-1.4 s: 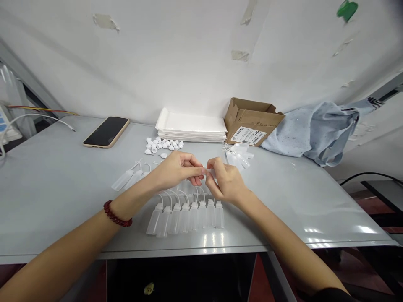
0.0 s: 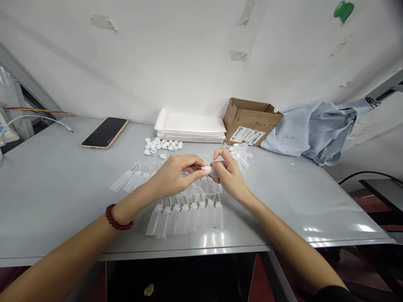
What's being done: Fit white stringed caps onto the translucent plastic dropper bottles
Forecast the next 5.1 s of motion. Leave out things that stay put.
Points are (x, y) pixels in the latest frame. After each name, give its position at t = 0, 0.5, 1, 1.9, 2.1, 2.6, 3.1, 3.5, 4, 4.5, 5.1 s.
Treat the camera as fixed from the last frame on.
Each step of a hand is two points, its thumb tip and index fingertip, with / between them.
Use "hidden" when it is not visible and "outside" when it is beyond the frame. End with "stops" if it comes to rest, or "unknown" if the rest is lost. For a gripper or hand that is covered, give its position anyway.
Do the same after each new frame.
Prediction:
translucent dropper bottle with needle tip: (213, 170) (212, 172) (214, 172) (212, 173) (211, 174) (212, 174) (234, 147) (235, 152) (235, 153) (235, 154) hidden
white stringed cap: (207, 169) (206, 172) (207, 170) (206, 172) (205, 173) (207, 171) (180, 144) (169, 145) hidden hidden hidden
left hand: (208, 172)/(208, 172) (210, 168)/(201, 185) (208, 172)/(208, 177) (208, 172)/(203, 180) (209, 173)/(198, 186) (208, 169)/(199, 183) (179, 148)/(180, 151) (167, 147)/(169, 149) (162, 154)/(165, 151) (161, 155)/(165, 155) (166, 149)/(168, 149)
right hand: (214, 165)/(216, 161) (212, 167)/(215, 166) (212, 165)/(213, 161) (209, 166)/(210, 163) (208, 166)/(209, 164) (208, 160)/(210, 162) (231, 145)/(233, 145) (233, 152)/(235, 150) (232, 150)/(234, 151) (231, 151)/(232, 153) (221, 213)/(221, 197)

